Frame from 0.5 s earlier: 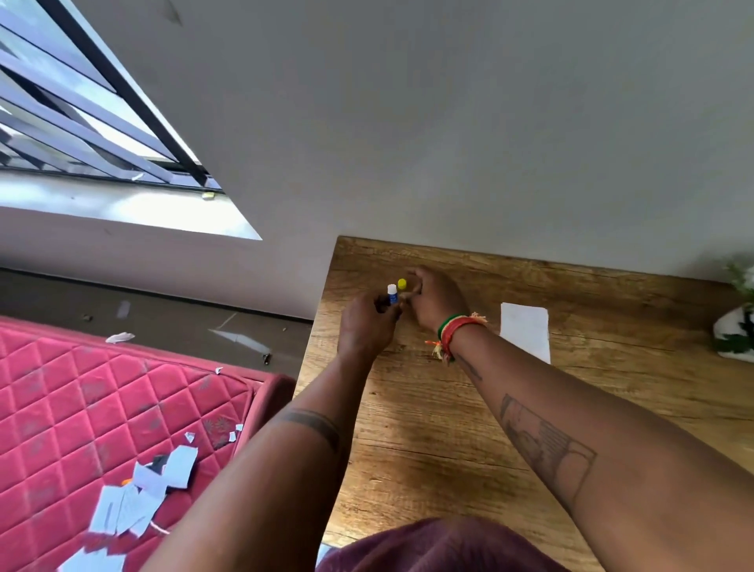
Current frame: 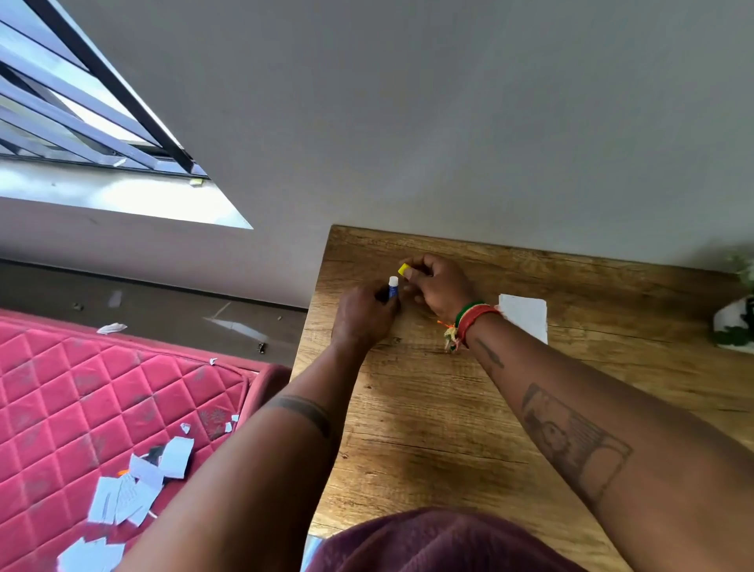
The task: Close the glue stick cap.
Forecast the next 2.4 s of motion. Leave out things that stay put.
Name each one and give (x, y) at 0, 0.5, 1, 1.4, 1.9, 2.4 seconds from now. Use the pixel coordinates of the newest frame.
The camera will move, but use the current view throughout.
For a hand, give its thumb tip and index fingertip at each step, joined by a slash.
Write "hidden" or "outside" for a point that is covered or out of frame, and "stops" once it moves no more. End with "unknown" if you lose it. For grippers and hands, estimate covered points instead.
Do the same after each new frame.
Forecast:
blue glue stick: (392, 289) (412, 298) (452, 314) (479, 321) (498, 306) (592, 296)
yellow glue stick cap: (404, 269) (416, 282) (455, 289) (485, 299) (498, 287) (602, 283)
left hand: (397, 293)/(395, 293) (417, 300)/(414, 298) (461, 308)/(453, 316) (485, 319)/(482, 318) (502, 313)/(494, 299) (532, 306)/(530, 293)
right hand: (405, 269)/(401, 267) (422, 283)/(414, 277) (448, 344)/(454, 273) (468, 348)/(484, 286) (496, 313)/(488, 293) (582, 302)/(590, 298)

